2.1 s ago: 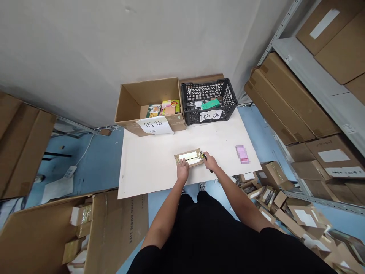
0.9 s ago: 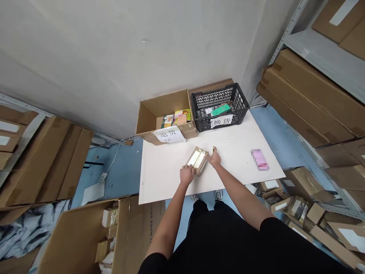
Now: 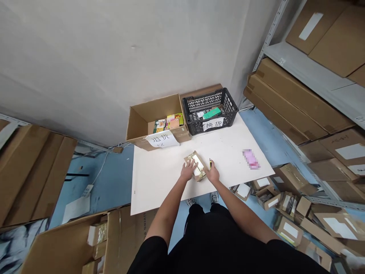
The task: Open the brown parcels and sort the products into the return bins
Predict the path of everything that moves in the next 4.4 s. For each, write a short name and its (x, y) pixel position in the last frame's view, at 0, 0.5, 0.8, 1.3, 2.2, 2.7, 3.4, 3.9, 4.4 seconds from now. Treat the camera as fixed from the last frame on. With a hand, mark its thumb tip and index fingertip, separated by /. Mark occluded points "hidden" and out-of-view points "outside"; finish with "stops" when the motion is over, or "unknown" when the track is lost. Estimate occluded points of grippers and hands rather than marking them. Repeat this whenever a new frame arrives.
small brown parcel with white label: (196, 166) (200, 167) (200, 167) (200, 167) (194, 168) (192, 168) (186, 172) (184, 171) (186, 174)
yellow and black utility knife: (210, 166) (216, 162) (218, 169) (223, 174) (222, 164) stops
left hand: (192, 174)/(198, 163) (201, 176)/(202, 169) (201, 176)/(201, 168) (200, 175)/(200, 169) (191, 171)/(186, 163) (189, 171)/(184, 165) (172, 175)/(176, 177) (175, 182)/(179, 181) (178, 190)/(183, 189)
right hand: (205, 168)/(212, 160) (214, 160)/(216, 154) (215, 169)/(214, 163) (217, 175)/(216, 169) (197, 169)/(204, 163) (197, 168)/(199, 160) (181, 172)/(190, 158) (190, 169)/(196, 161) (180, 178)/(178, 176)

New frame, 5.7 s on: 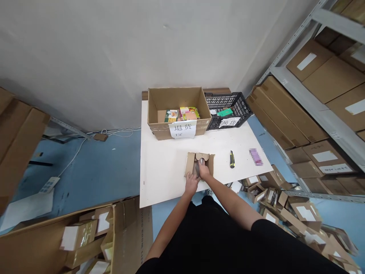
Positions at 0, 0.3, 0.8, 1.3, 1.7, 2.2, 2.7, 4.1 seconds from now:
small brown parcel with white label: (199, 165) (186, 163) (171, 162) stops
white foam wrapping sheet: (198, 166) (198, 159) (207, 154) (208, 153) (207, 154) (203, 153) (205, 153) (204, 156)
left hand: (197, 179)/(201, 179) (184, 176)/(189, 175) (174, 177)/(179, 169) (201, 157)/(204, 152) (203, 158)/(204, 159) (202, 163)/(201, 159) (198, 169)/(197, 161) (198, 170)/(198, 161)
right hand: (200, 173)/(198, 160) (203, 165)/(201, 151) (207, 161)/(208, 155) (205, 169)/(200, 164) (212, 163)/(211, 157) (207, 158)/(205, 159) (211, 153)/(210, 155) (217, 150)/(214, 152)

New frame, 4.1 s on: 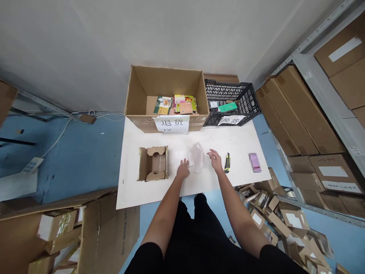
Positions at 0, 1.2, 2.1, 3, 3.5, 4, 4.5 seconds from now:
flat peach-pink product packet: hidden (196, 153) (201, 144) (208, 129) (205, 130) (191, 119) (183, 111)
left hand: (187, 172)/(189, 162) (195, 161)/(198, 159) (196, 155)/(193, 148) (236, 149)/(225, 133) (232, 148)/(222, 132) (192, 132)/(186, 119) (174, 120)/(172, 112)
right hand: (211, 154)/(207, 155) (203, 158)/(202, 152) (216, 150)/(215, 145) (240, 149)/(237, 134) (238, 151)/(233, 138) (208, 130)/(206, 119) (208, 120)/(209, 115)

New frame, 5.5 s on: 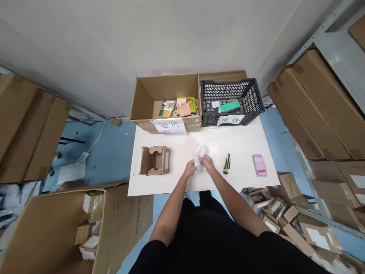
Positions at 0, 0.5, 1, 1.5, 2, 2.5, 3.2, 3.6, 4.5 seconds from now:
small brown parcel with white label: (155, 161) (154, 164) (162, 175) (203, 174) (332, 235) hidden hidden hidden hidden
white foam wrapping sheet: (200, 156) (170, 149) (184, 157) (197, 164) (300, 206) hidden hidden hidden hidden
left hand: (199, 164)/(200, 158) (156, 183)/(160, 177) (163, 192)/(169, 192) (198, 194)/(205, 192) (310, 246)/(315, 250) (339, 269)/outside (175, 214)/(174, 202) outside/(75, 272) (87, 223)/(81, 219)
right hand: (199, 157)/(198, 156) (161, 155)/(163, 151) unknown

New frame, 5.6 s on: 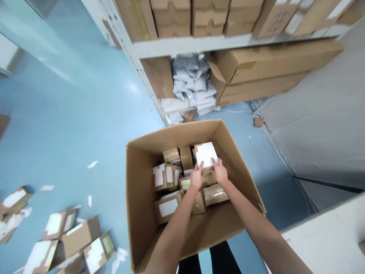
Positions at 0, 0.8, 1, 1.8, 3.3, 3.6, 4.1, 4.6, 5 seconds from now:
brown parcel with shiny tape: (205, 156) outside outside outside outside outside outside outside outside
left hand: (203, 173)/(204, 161) outside outside outside outside outside outside outside outside
right hand: (213, 170)/(212, 159) outside outside outside outside outside outside outside outside

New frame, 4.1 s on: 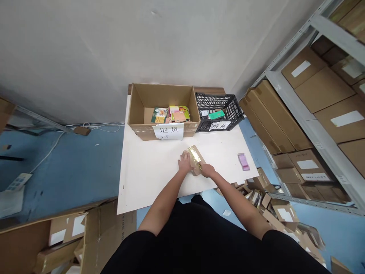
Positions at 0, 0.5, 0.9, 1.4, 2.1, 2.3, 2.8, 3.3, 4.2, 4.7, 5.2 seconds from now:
yellow and black utility knife: (201, 165) (217, 162) (210, 151) (216, 163) (219, 165) (220, 163) (208, 154) (209, 152) (204, 164) (205, 169) hidden
brown parcel with shiny tape: (193, 159) (197, 158) (198, 160) (197, 160) (196, 161) (197, 160) (199, 165) (199, 163) (185, 159) (185, 157) (190, 163)
left hand: (195, 169)/(190, 153) (199, 167)/(191, 153) (201, 172)/(194, 165) (202, 166)/(198, 157) (201, 166)/(198, 157) (201, 166)/(197, 155) (201, 170)/(193, 164) (198, 173)/(202, 163) (188, 165)/(187, 158) (188, 164)/(186, 154) (194, 176)/(183, 163)
right hand: (201, 173)/(198, 164) (217, 167)/(216, 158) (207, 156)/(212, 147) (216, 161)/(213, 155) (216, 164)/(214, 160) (218, 162)/(216, 158) (203, 158)/(208, 151) (209, 154)/(210, 148) (201, 165)/(200, 159) (203, 166)/(207, 161) unknown

